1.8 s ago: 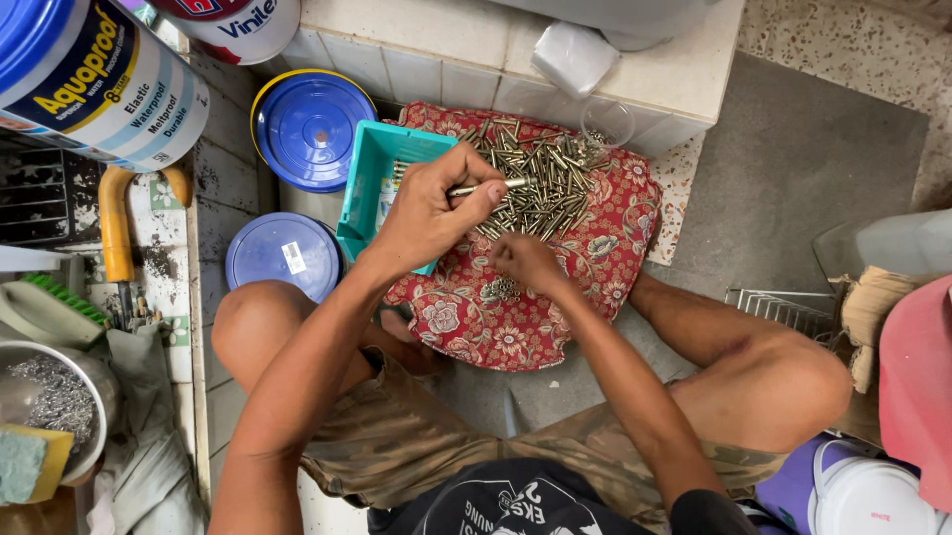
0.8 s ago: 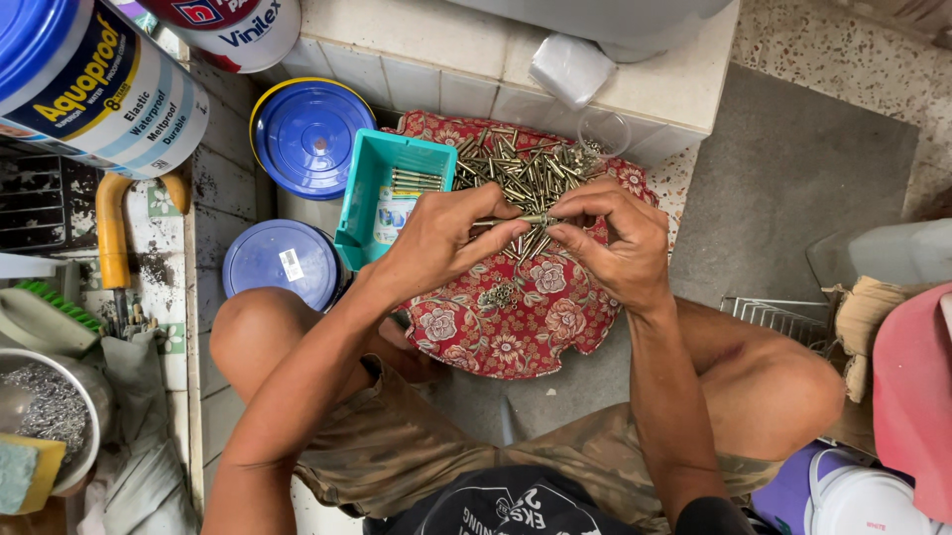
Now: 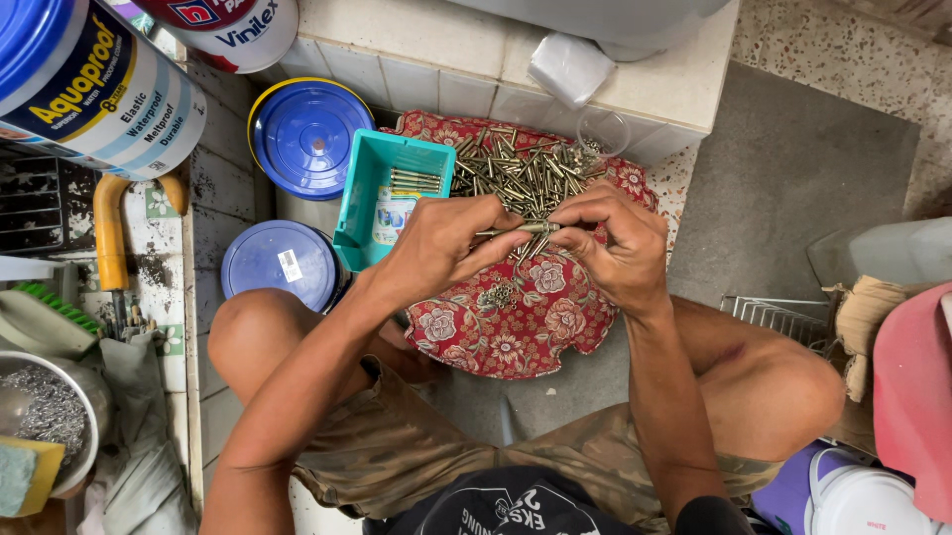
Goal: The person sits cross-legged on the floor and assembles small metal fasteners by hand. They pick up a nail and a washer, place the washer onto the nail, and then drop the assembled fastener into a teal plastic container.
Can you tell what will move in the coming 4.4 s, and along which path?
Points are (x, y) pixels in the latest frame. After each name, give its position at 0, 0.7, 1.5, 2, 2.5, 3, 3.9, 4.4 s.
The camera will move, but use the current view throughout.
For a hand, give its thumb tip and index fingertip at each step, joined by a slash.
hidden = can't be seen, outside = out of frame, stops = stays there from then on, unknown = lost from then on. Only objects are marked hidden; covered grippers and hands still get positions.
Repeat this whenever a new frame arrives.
brass-coloured anchor bolt with sleeve: (515, 230) (508, 222) (516, 229) (517, 228) (518, 229) (512, 214) (408, 203) (408, 195)
left hand: (523, 233)/(510, 232) (516, 229)/(500, 228) (524, 235)/(508, 229) (527, 235)/(510, 229) (526, 236)/(511, 232) (523, 214)/(508, 216) (412, 206)/(390, 202) (400, 201)/(391, 196)
right hand: (547, 229)/(553, 218) (593, 246)/(545, 227) (554, 227)/(548, 214) (552, 229)/(550, 217) (558, 222)/(544, 222) (545, 226)/(546, 202) (553, 209)/(556, 203) (535, 226)/(534, 221)

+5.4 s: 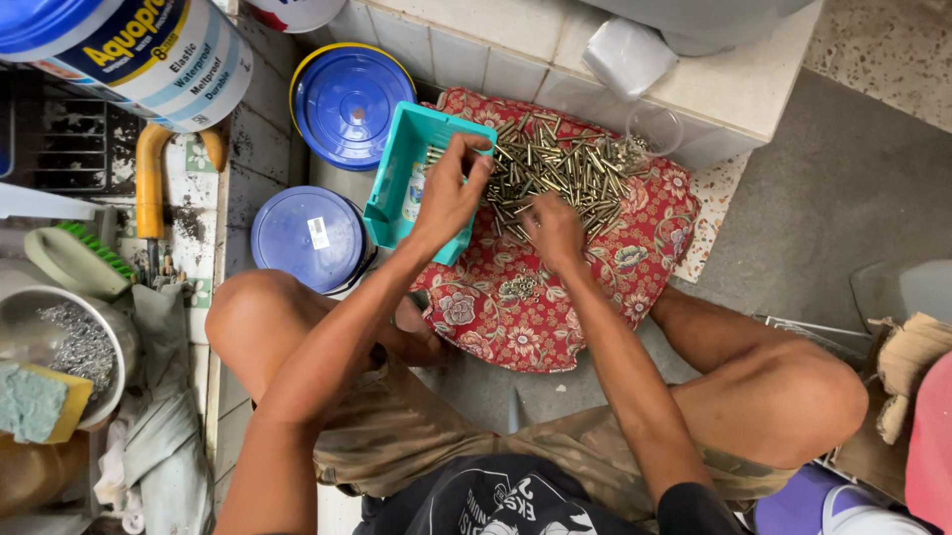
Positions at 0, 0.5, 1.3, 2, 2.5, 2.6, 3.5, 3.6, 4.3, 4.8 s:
brass-coloured anchor bolt with sleeve: (465, 157) (486, 140) stops
brass-coloured anchor bolt: hidden hidden hidden hidden hidden hidden (568, 185) (564, 191) (592, 191) (578, 188)
left hand: (487, 162)/(488, 146) (496, 171)/(501, 158) (528, 198)/(530, 191) (534, 226)/(530, 224) (530, 201)/(530, 197) (531, 196)/(532, 189) (549, 199)/(548, 193) (544, 197)/(546, 190) (552, 207)/(561, 203) (538, 199)/(540, 203)
right hand: (524, 218)/(524, 205) (585, 183)/(571, 158) (571, 195)/(569, 188) (559, 231)/(554, 218) (594, 222)/(596, 223) (574, 251)/(577, 253) (594, 194)/(591, 183) (590, 200)/(588, 188) (622, 202)/(627, 179) (637, 224)/(647, 200)

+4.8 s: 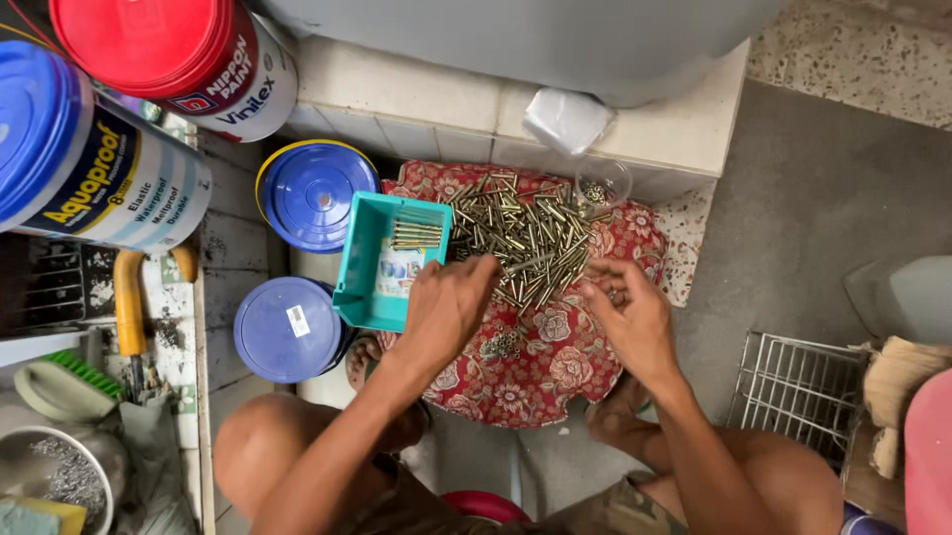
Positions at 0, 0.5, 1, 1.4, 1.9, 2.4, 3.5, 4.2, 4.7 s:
brass-coloured anchor bolt: (522, 266) (504, 267) (487, 269) (494, 261) (506, 250) (514, 274) (523, 248) (528, 257) (536, 265)
left hand: (485, 282)/(488, 284) (472, 283)/(479, 281) (457, 293)/(466, 287) (482, 294)/(488, 285) (491, 280)/(499, 272) (497, 273)/(500, 272) (483, 247)/(485, 247) (495, 255)/(513, 243) (524, 282)/(529, 252)
right hand: (587, 290)/(594, 265) (566, 280)/(563, 265) (511, 322)/(507, 312) (499, 331)/(501, 327) (529, 290)/(523, 272) (517, 288)/(521, 280) (538, 255)/(549, 229) (535, 256)/(541, 236) (541, 266)/(549, 232)

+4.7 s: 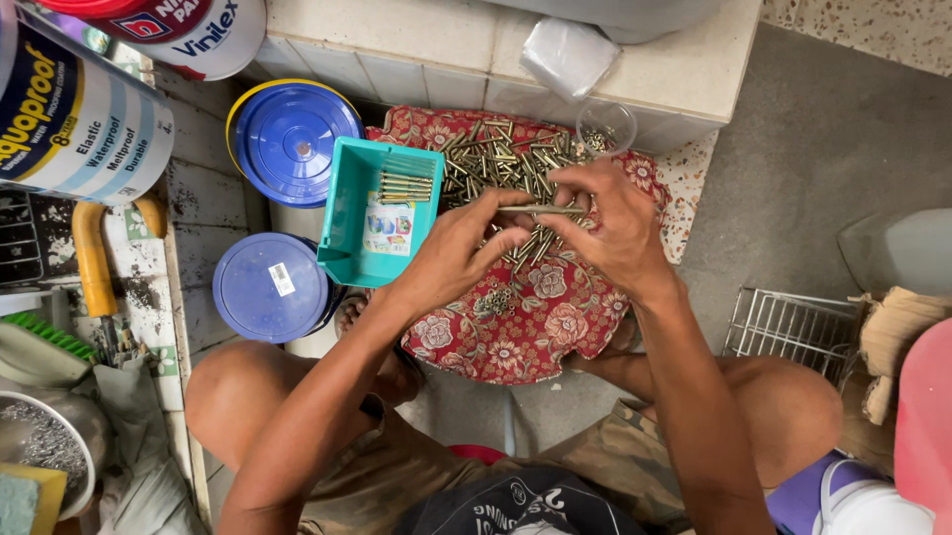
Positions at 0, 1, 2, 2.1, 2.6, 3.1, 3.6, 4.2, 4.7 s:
brass-coloured anchor bolt: (538, 210) (543, 220) (491, 180) (496, 188) (492, 180) (513, 182) stops
brass-coloured metal sleeve: hidden hidden hidden hidden (564, 142) (570, 161) (579, 157) (566, 170) (571, 173)
left hand: (525, 228)/(530, 195) (527, 227)/(524, 234) (479, 194)/(478, 181) (484, 200)/(484, 182) (485, 190)/(480, 177) (499, 196)/(496, 181) stops
right hand: (543, 212)/(554, 171) (544, 220)/(549, 212) (471, 240)/(464, 229) (476, 238)/(469, 230) (573, 142)/(575, 126) (577, 165)/(586, 141) (589, 163)/(597, 142) (568, 173)/(579, 157) (574, 175)/(583, 160)

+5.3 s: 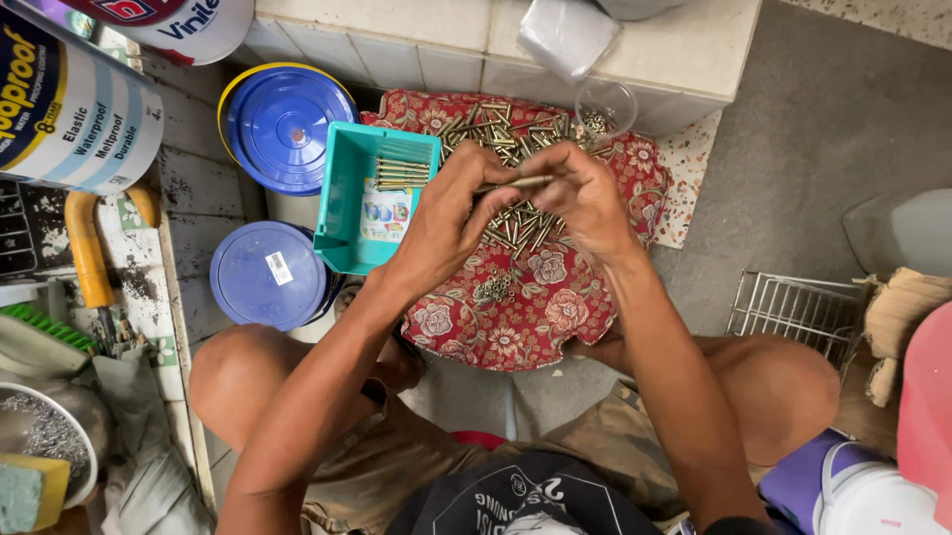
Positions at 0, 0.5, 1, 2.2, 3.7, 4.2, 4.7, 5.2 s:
brass-coloured metal sleeve: (533, 181) (537, 188) (531, 181) (520, 176) (530, 197) (528, 191) (522, 190) (525, 199)
left hand: (513, 188)/(516, 180) (515, 193)/(512, 192) (512, 191)/(504, 181) (500, 186)/(501, 173) (507, 203)/(509, 194) (504, 197)/(506, 183) (498, 196)/(501, 181) (500, 206)/(500, 192)
right hand: (539, 190)/(526, 172) (514, 279)/(511, 276) (516, 285)/(509, 277) (564, 187)/(581, 174) (542, 214)/(550, 177) (515, 273)/(512, 261) (505, 240)/(502, 225) (586, 197)/(608, 184)

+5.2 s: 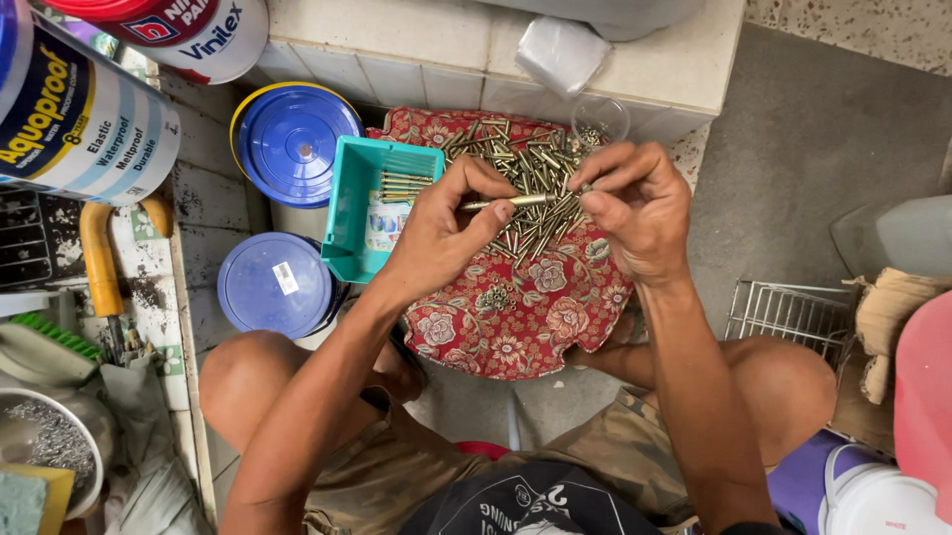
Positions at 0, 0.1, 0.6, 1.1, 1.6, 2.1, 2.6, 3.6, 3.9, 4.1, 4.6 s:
brass-coloured anchor bolt: (510, 202) (509, 202) (512, 202) (513, 203) (515, 205) (518, 208) (518, 209) (523, 213) (529, 210) stops
brass-coloured metal sleeve: (528, 199) (526, 199) (531, 200) (532, 202) (535, 203) (538, 206) (538, 207) (542, 213) stops
small metal nut: (583, 190) (577, 193) (565, 194) (559, 198) (560, 201) (563, 203) (563, 205) (565, 211) stops
left hand: (505, 206)/(505, 193) (505, 207)/(505, 194) (510, 206)/(510, 195) (513, 206)/(510, 197) (518, 207)/(512, 200) (518, 212)/(512, 210) (520, 213)/(511, 210) (522, 219)/(513, 217) (522, 212)/(525, 206) (530, 220)/(529, 203) (528, 225)/(516, 217)
right hand: (585, 196)/(606, 184) (574, 200)/(594, 173) (568, 203)/(581, 197) (563, 202)/(571, 187) (569, 203)/(567, 188) (570, 203)/(572, 191) (562, 205)/(563, 196) (560, 216)/(565, 202) (564, 211)/(568, 197) (561, 215)/(565, 200) (567, 219)/(571, 210)

